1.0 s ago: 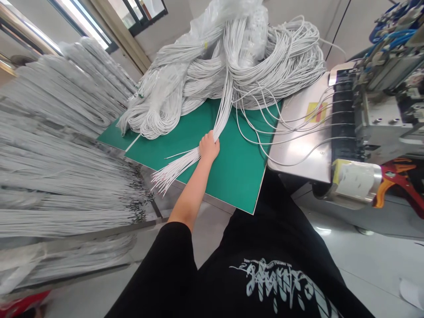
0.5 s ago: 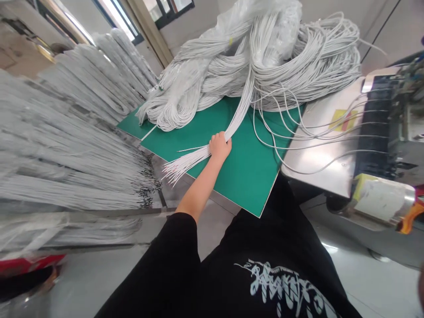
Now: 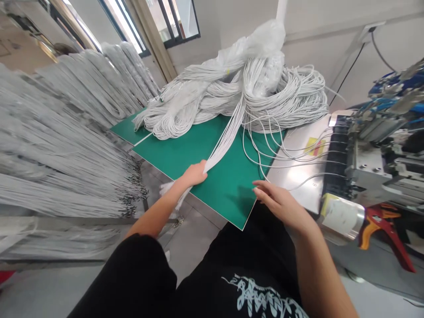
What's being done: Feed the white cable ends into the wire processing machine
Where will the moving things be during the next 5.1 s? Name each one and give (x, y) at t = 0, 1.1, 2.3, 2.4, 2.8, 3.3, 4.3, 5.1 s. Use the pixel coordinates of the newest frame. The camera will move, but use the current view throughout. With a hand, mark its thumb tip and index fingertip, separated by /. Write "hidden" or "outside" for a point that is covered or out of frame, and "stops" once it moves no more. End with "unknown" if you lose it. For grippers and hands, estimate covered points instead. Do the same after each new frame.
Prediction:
bundle of white cables: (213, 159) (254, 163) (262, 160) (263, 161) (264, 161) (268, 162) stops
single white cable: hidden hidden (343, 194) (346, 192) (343, 193) (343, 194) (335, 187) hidden
left hand: (206, 173)/(207, 167) (285, 181)/(287, 176) (309, 188)/(320, 184) (310, 192)/(317, 185) (312, 191)/(316, 188) (313, 182)/(319, 186) (309, 181)/(317, 184) (308, 182)/(319, 186)
right hand: (256, 189)/(252, 184) (298, 204)/(296, 199) (378, 206)/(373, 207) (382, 204)/(373, 205) (381, 197)/(369, 194) (366, 197)/(361, 199) (382, 214)/(372, 219) (358, 229)/(355, 232)

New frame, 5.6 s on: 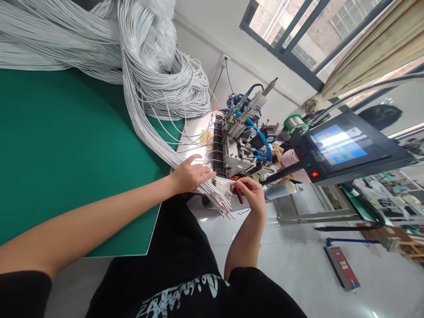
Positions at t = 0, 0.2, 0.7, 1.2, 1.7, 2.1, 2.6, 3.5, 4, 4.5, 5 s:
single white cable: (227, 179) (227, 175) (224, 172) (221, 171) (218, 170) (218, 170) hidden hidden hidden hidden hidden
single white cable: hidden hidden hidden hidden hidden hidden (223, 192) (223, 176) (224, 176) (220, 172) (220, 171)
left hand: (208, 176)/(214, 174) (209, 177)/(215, 175) (206, 174)/(215, 173) (198, 175)/(209, 170) (197, 174)/(206, 171) (198, 175)/(207, 172) (203, 175)/(211, 174) (204, 174)/(207, 178) (205, 176)/(210, 175) (203, 175)/(211, 171) (201, 175)/(210, 169)
right hand: (238, 182)/(237, 184) (240, 175)/(238, 179) (236, 169)/(234, 173) (230, 173)/(232, 179) (237, 180)/(235, 188) (237, 200)/(235, 202) (229, 200)/(227, 202) (238, 172)/(236, 173) (238, 173)/(234, 174) (231, 174)/(230, 178) (230, 172)/(231, 179)

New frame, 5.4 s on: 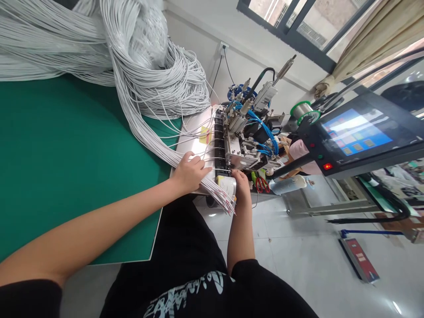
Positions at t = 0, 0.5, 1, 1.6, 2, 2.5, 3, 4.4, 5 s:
single white cable: hidden hidden (225, 198) (227, 175) (226, 174) (223, 169) (222, 170) hidden hidden
right hand: (233, 170)/(234, 177) (243, 190)/(241, 195) (231, 207)/(231, 209) (243, 170)/(240, 171) (241, 171)/(237, 171) (233, 170)/(234, 174) (234, 171)/(235, 178) (241, 170)/(238, 172) (243, 171)/(239, 169)

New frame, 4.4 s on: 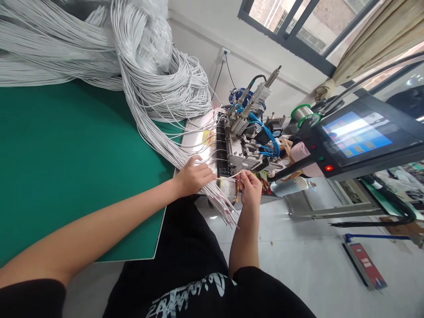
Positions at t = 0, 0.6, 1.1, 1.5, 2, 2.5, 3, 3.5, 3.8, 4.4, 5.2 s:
single white cable: (228, 178) (228, 175) (228, 174) (224, 170) (224, 171) (222, 168) hidden hidden hidden hidden hidden
single white cable: hidden hidden hidden hidden hidden (222, 192) (226, 179) (229, 173) (228, 174) (228, 174) (224, 172)
right hand: (242, 172)/(240, 173) (244, 173)/(241, 171) (240, 174)/(238, 173) (235, 172)/(235, 176) (235, 171)/(236, 179) (232, 199)/(229, 199) (236, 184)/(234, 186) (246, 172)/(242, 173) (246, 172)/(240, 171) (243, 174)/(240, 174) (235, 171)/(236, 176)

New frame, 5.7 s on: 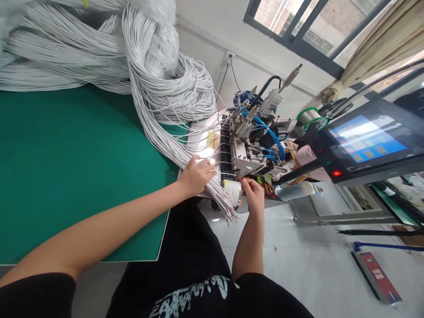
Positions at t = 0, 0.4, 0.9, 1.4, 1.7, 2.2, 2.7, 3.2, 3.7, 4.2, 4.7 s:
single white cable: hidden (227, 191) (229, 175) (228, 178) (229, 177) (229, 174) (228, 174) (225, 173) hidden hidden hidden
single white cable: hidden hidden hidden hidden hidden hidden hidden hidden (224, 196) (229, 183) (231, 177)
right hand: (243, 180)/(242, 185) (234, 193)/(233, 197) (240, 180)/(238, 182) (240, 173)/(237, 177) (241, 174)/(239, 178) (240, 174)/(239, 179) (238, 175)/(239, 180) (246, 180)/(245, 186) (231, 203)/(229, 205) (239, 186)/(238, 189) (246, 174)/(244, 179)

